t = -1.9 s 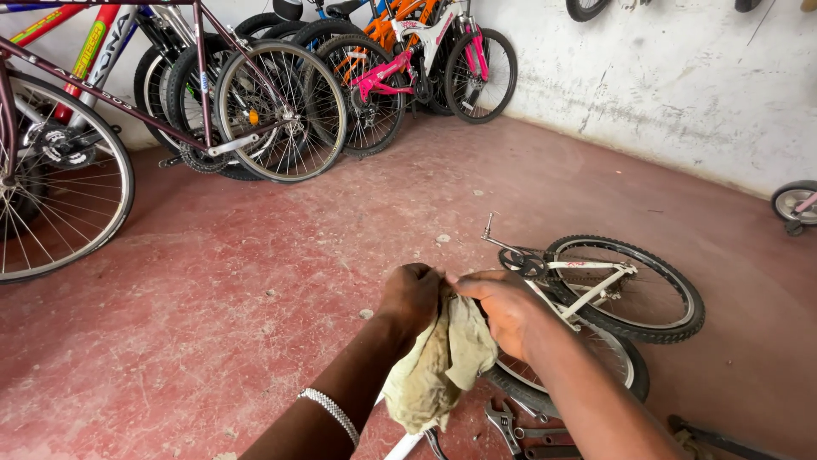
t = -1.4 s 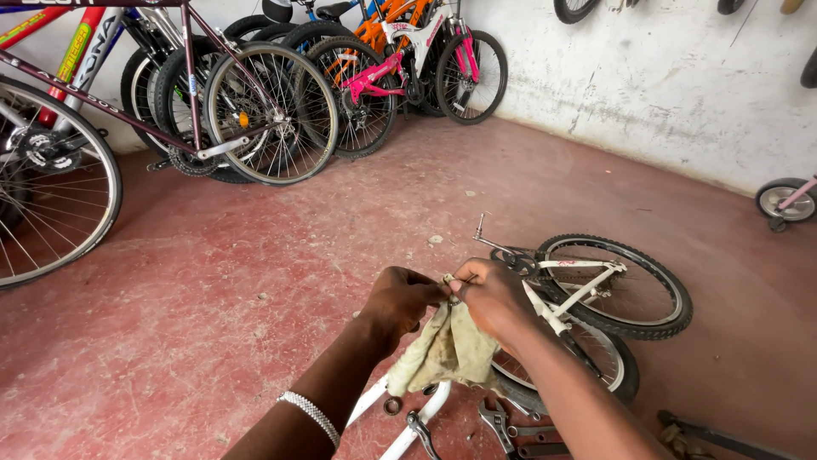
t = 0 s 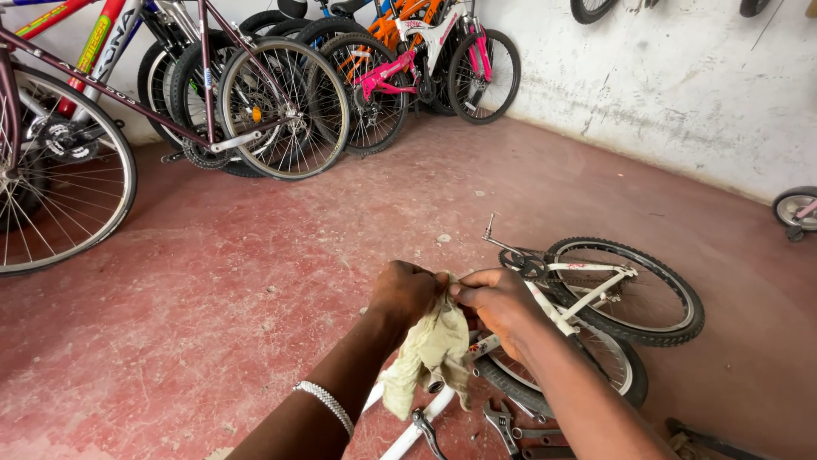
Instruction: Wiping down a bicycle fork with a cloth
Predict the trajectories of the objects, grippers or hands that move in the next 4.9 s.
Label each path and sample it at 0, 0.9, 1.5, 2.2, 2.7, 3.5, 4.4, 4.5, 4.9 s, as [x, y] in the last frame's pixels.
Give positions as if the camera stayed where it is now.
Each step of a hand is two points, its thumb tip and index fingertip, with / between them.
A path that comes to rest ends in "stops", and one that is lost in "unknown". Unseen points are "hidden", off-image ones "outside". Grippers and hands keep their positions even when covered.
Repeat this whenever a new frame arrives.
right hand: [450, 294]/[453, 286] [448, 274]/[454, 285] [440, 275]/[447, 285] [451, 277]/[448, 292] [450, 277]/[451, 290] [455, 277]/[450, 283] [454, 255]/[463, 281] [455, 256]/[458, 276] [449, 267]/[450, 271]

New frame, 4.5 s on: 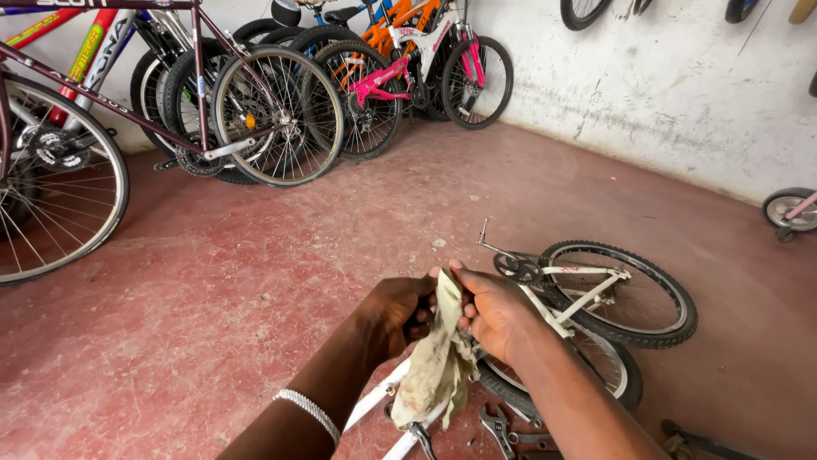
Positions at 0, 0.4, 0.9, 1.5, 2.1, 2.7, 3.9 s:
left hand: [435, 276]/[434, 292] [425, 276]/[422, 283] [422, 264]/[421, 280] [440, 284]/[441, 292] [433, 268]/[427, 276] [422, 282]/[420, 291] [437, 281]/[444, 274]
right hand: [447, 257]/[451, 277] [441, 268]/[442, 271] [440, 286]/[433, 275] [455, 269]/[457, 291] [445, 284]/[436, 279] [449, 286]/[449, 289] [479, 279]/[467, 285]

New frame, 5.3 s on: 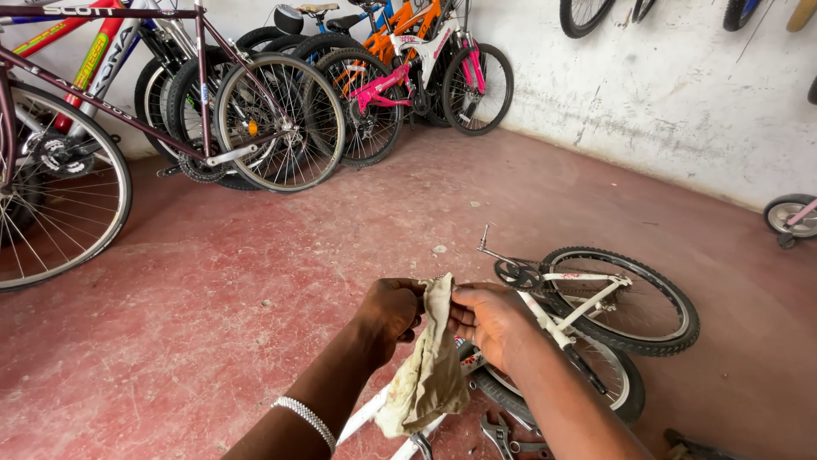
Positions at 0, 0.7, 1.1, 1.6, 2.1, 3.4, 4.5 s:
stained pale yellow cloth: [426, 368] [427, 360] [446, 374] [459, 386] [457, 390] [456, 379] [432, 360]
dark metal ring nut: hidden hidden hidden [403, 292] [398, 305] [422, 327] [410, 323]
left hand: [425, 298]/[434, 294] [433, 276]/[436, 277] [437, 275]/[440, 280] [400, 280]/[416, 272] [394, 282]/[401, 266] [455, 287]/[455, 281] [442, 282]/[437, 286]
right hand: [454, 293]/[456, 290] [461, 287]/[453, 284] [453, 278]/[461, 289] [440, 274]/[450, 289] [435, 283]/[445, 303] [485, 265]/[485, 281] [450, 286]/[458, 289]

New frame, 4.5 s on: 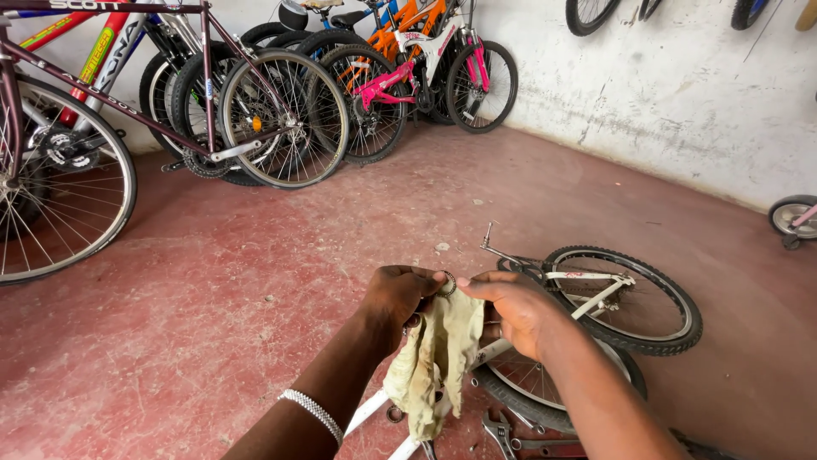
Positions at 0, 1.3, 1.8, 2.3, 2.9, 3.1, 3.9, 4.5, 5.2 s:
right hand: [453, 284]/[461, 287] [450, 278]/[444, 280] [455, 279]/[449, 288] [452, 288]/[445, 291] [444, 283]/[446, 280] [453, 287]/[454, 287] [463, 270]/[455, 272] [444, 278]/[446, 278] [455, 284]/[452, 286]

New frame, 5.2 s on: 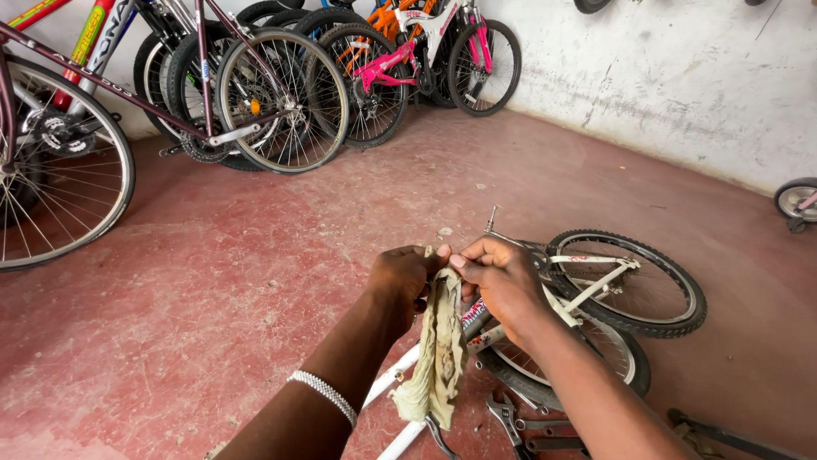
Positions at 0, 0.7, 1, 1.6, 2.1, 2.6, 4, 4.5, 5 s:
left hand: [448, 254]/[440, 264] [436, 258]/[432, 263] [456, 271]/[445, 269] [443, 269]/[445, 274] [435, 264]/[440, 272] [453, 269]/[454, 273] [446, 259]/[442, 266] [439, 256]/[449, 264] [438, 250]/[448, 270]
right hand: [458, 265]/[455, 267] [452, 253]/[441, 250] [473, 256]/[471, 271] [457, 255]/[449, 272] [445, 271]/[437, 274] [481, 253]/[475, 259] [465, 249]/[473, 270] [474, 260]/[465, 265] [458, 262]/[457, 259]

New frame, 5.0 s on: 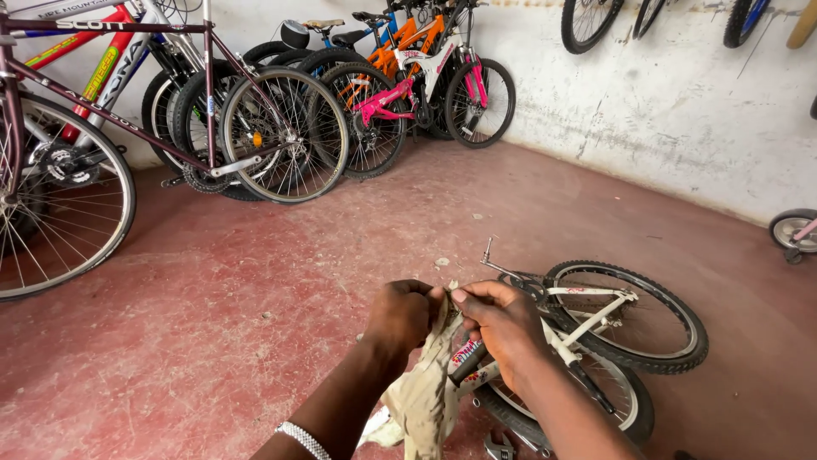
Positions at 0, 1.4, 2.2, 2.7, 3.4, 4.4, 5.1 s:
stained pale yellow cloth: [424, 390] [436, 386] [445, 373] [438, 389] [434, 391] [443, 380] [438, 368]
left hand: [436, 289]/[446, 310] [434, 293]/[448, 303] [438, 305]/[447, 300] [436, 303]/[454, 314] [448, 296]/[459, 309] [436, 269]/[454, 303] [419, 283]/[430, 293]
right hand: [456, 301]/[455, 298] [461, 292]/[453, 287] [478, 292]/[470, 290] [462, 298]/[458, 302] [468, 313]/[461, 302] [470, 293]/[465, 295] [462, 307]/[465, 321]

